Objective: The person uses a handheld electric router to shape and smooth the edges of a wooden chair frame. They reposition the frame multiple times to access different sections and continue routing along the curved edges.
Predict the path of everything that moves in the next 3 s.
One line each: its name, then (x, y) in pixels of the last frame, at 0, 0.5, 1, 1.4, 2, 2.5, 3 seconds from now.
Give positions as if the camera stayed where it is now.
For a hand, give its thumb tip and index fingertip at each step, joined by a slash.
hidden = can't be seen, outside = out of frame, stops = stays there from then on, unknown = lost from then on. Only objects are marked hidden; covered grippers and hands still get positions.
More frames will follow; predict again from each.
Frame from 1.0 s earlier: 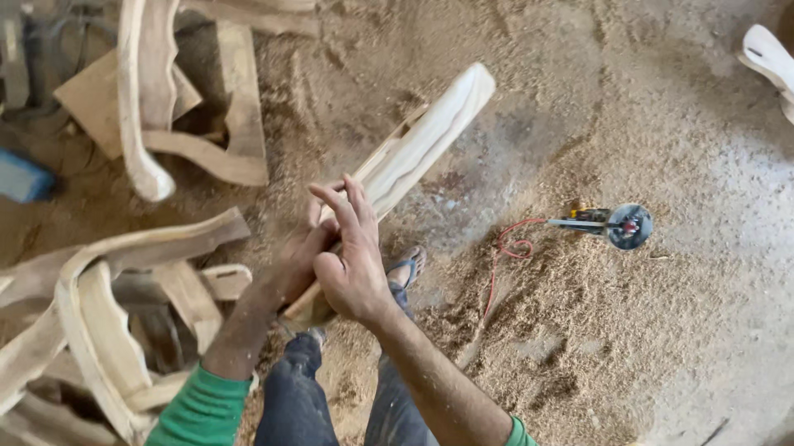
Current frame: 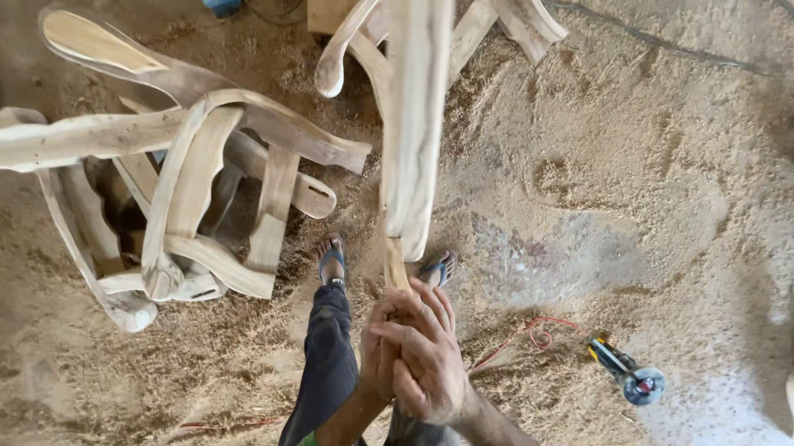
carved wooden chair side frame: (411, 173) (337, 158) (271, 139) (234, 176) (257, 178) (243, 172) (259, 181)
left hand: (395, 332)/(408, 301) (347, 297)/(367, 269) (246, 216)/(278, 190) (162, 282)/(163, 253) (155, 298)/(158, 261) (47, 281)/(91, 236) (374, 297)/(368, 302)
right hand: (397, 367)/(380, 324) (373, 345)/(369, 283) (206, 232)/(199, 179) (172, 322)/(139, 260) (230, 291)/(238, 247) (343, 323)/(353, 323) (381, 329)/(386, 313)

